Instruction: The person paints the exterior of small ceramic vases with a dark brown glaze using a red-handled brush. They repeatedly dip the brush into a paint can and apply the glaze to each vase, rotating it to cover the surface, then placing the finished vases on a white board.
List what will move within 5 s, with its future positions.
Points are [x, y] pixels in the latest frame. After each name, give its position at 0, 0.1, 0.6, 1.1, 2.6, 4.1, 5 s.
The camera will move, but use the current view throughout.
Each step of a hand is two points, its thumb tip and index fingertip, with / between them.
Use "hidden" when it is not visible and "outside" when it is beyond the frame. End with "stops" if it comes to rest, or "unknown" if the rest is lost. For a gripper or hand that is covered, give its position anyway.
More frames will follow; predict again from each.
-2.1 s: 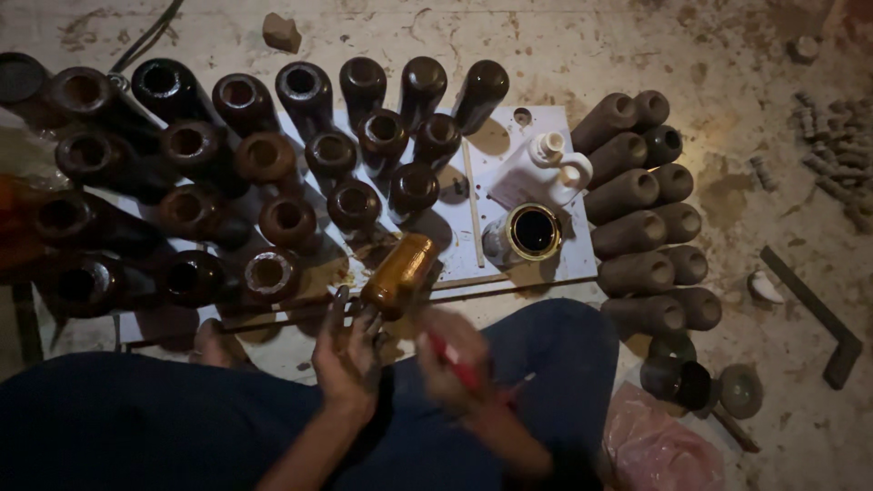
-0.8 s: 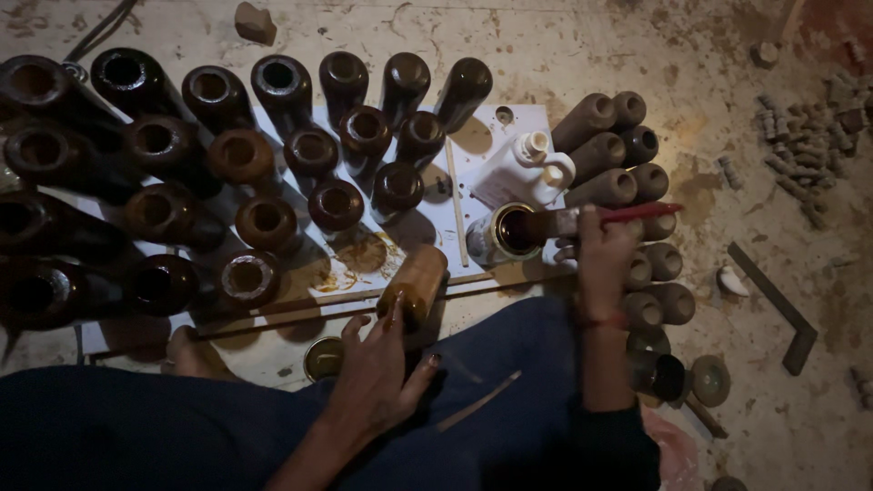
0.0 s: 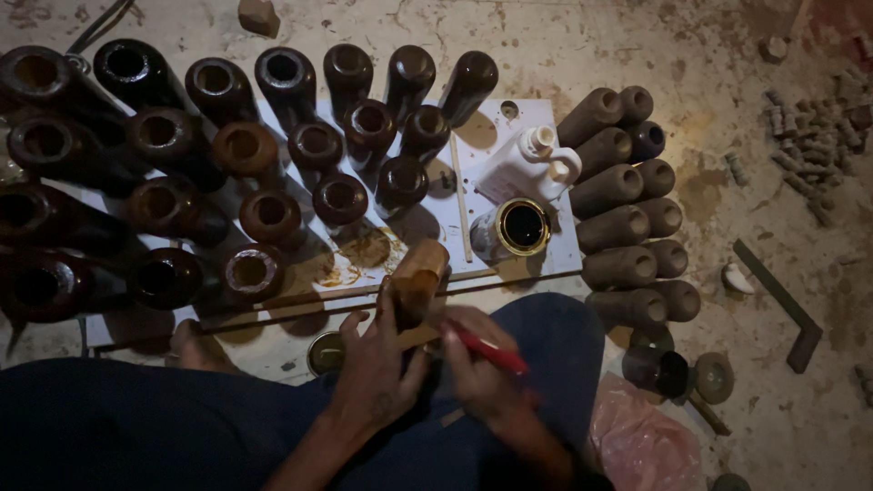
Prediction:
red-handled paintbrush: [471, 342] [503, 331] [514, 318] [505, 275] [486, 343] [465, 343] [466, 310]
right hand: [454, 334]/[443, 322] [478, 318]/[465, 305] [492, 306]/[481, 294] [483, 282]/[481, 281] [464, 331]/[449, 315] [447, 328]/[438, 316] [452, 301]/[449, 287]

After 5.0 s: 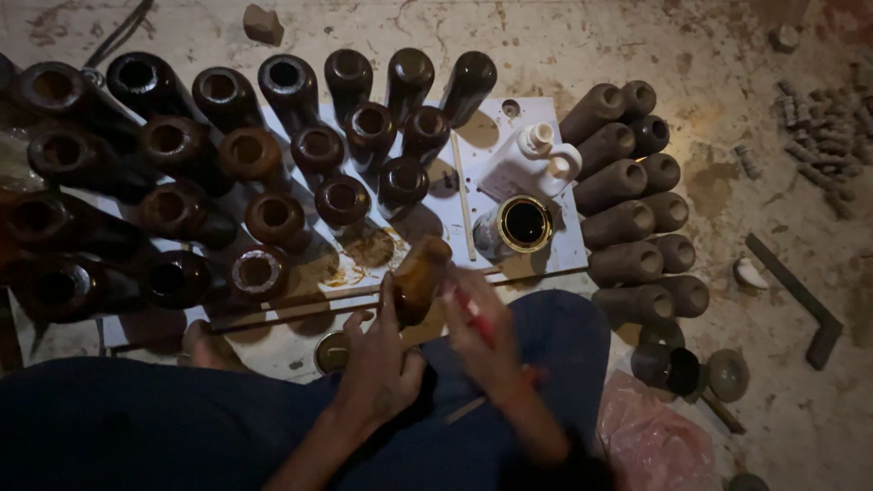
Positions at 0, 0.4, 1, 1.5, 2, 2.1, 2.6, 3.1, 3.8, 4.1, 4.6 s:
red-handled paintbrush: [468, 307] [531, 301] [535, 286] [559, 288] [586, 265] [606, 251] [576, 213] [619, 232] [462, 345] [470, 286] [467, 294]
small amber-brown vase: [417, 278] [403, 274] [407, 255] [431, 242] [408, 253] [418, 269] [395, 276] [404, 274] stops
left hand: [413, 356]/[382, 282] [390, 332]/[344, 267] [426, 242]/[413, 215] [454, 239]/[433, 218] [430, 280]/[416, 191] [416, 284]/[378, 194] [382, 324]/[327, 267] [401, 327]/[336, 269] [383, 331]/[320, 281] [390, 333]/[326, 281] [395, 336]/[330, 279]
right hand: [454, 298]/[450, 285] [520, 290]/[503, 277] [531, 275]/[508, 272] [558, 273]/[531, 281] [582, 254]/[564, 247] [592, 240]/[579, 236] [556, 208]/[557, 204] [624, 217]/[612, 239] [441, 322]/[434, 309] [458, 286]/[452, 274] [453, 292]/[448, 277]

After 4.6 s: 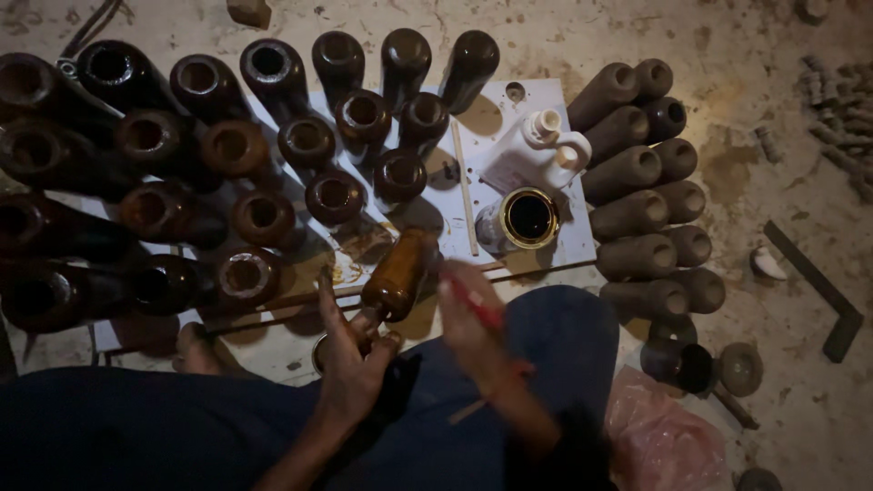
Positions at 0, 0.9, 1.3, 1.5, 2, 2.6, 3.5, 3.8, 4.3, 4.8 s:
red-handled paintbrush: [464, 291] [476, 273] [490, 272] [475, 281] [458, 325] [502, 259] [484, 344] [486, 336] [508, 287] [503, 279]
left hand: [390, 334]/[322, 276] [390, 335]/[325, 273] [387, 333]/[320, 273] [381, 328]/[317, 275] [376, 326]/[317, 272] [395, 339]/[337, 263] [382, 327]/[324, 258] [376, 320]/[318, 260] [381, 324]/[321, 262] [393, 331]/[339, 262]
right hand: [449, 289]/[444, 272] [462, 275]/[456, 265] [478, 262]/[467, 261] [456, 282]/[450, 271] [452, 312]/[444, 298] [469, 267]/[467, 258] [462, 331]/[447, 314] [470, 326]/[453, 314] [485, 281]/[480, 281] [479, 277]/[477, 263]

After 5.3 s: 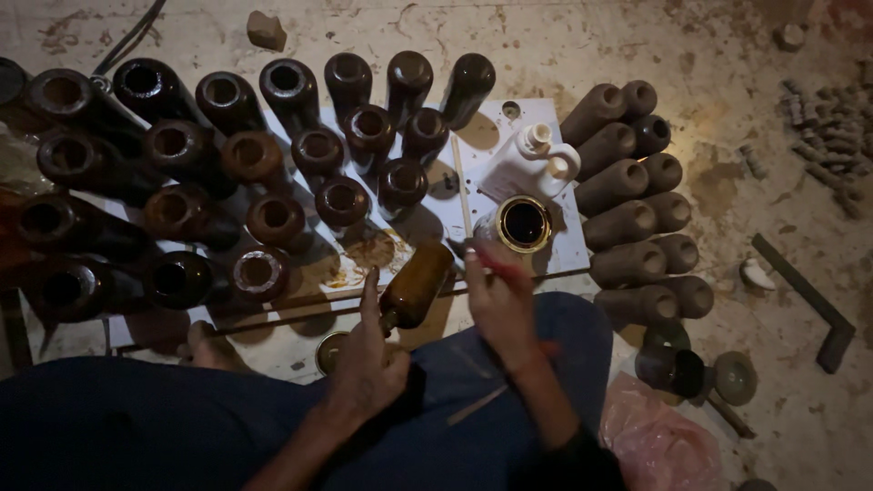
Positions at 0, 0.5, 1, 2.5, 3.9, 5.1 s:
red-handled paintbrush: [491, 263] [478, 284] [463, 328] [591, 219] [484, 294] [487, 292]
small amber-brown vase: [416, 284] [415, 284] [405, 279] [437, 245] [405, 283] [413, 287]
left hand: [395, 352]/[364, 267] [397, 349]/[362, 268] [378, 326]/[328, 270] [464, 283]/[470, 208] [400, 332]/[357, 279] [408, 344]/[371, 282]
right hand: [467, 262]/[461, 261] [456, 278]/[459, 260] [439, 319]/[438, 295] [571, 213]/[565, 217] [468, 284]/[463, 285] [473, 287]/[464, 277]

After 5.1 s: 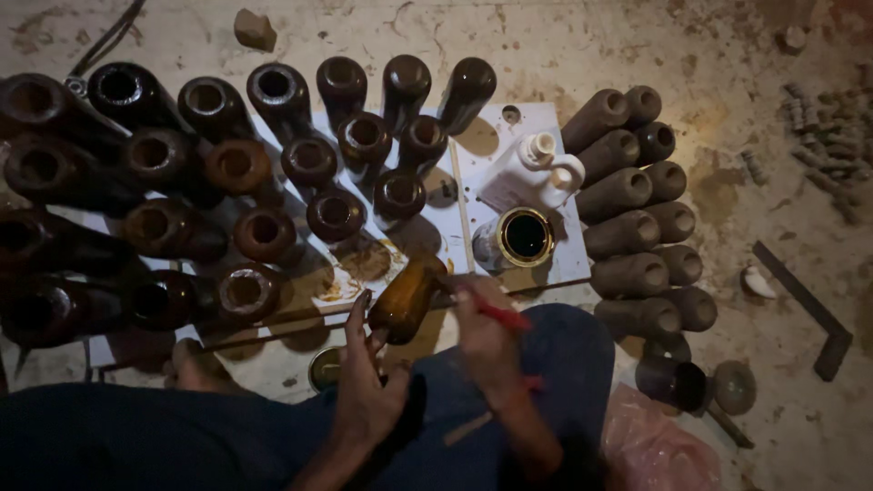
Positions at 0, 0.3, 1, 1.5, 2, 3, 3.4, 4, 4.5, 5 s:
red-handled paintbrush: [482, 304] [491, 300] [491, 296] [458, 350] [473, 324] [470, 286] [466, 293] [467, 338] [491, 295] [497, 280]
left hand: [400, 358]/[361, 294] [401, 360]/[362, 296] [393, 353]/[345, 291] [385, 344]/[345, 294] [390, 348]/[348, 289] [386, 349]/[341, 284] [384, 351]/[340, 285] [388, 352]/[344, 287] [396, 375]/[375, 300] [396, 351]/[353, 281]
right hand: [467, 299]/[458, 288] [459, 300]/[454, 278] [470, 303]/[464, 287] [435, 320]/[432, 310] [453, 322]/[443, 330] [461, 290]/[450, 305] [461, 290]/[446, 294] [447, 329]/[446, 317] [462, 297]/[450, 292] [472, 289]/[473, 266]

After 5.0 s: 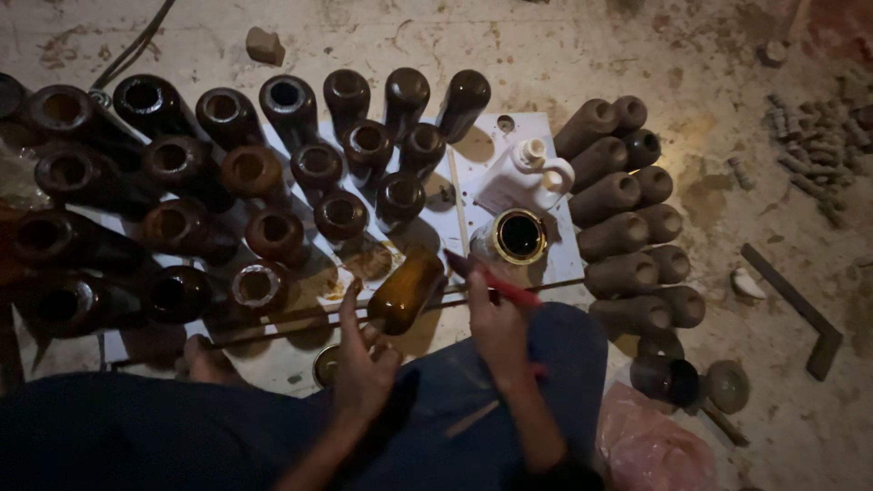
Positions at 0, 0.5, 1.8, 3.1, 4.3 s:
red-handled paintbrush: [491, 281] [464, 304] [538, 288] [470, 312] [424, 341]
small amber-brown vase: [405, 291] [393, 285] [443, 255] [442, 257] [434, 256]
left hand: [393, 349]/[352, 281] [368, 328]/[334, 289] [444, 259]/[443, 197] [352, 363]/[341, 319] [365, 312]/[349, 249]
right hand: [467, 290]/[468, 268] [446, 292]/[443, 278] [528, 278]/[511, 272] [461, 294]/[463, 267] [413, 349]/[411, 343]

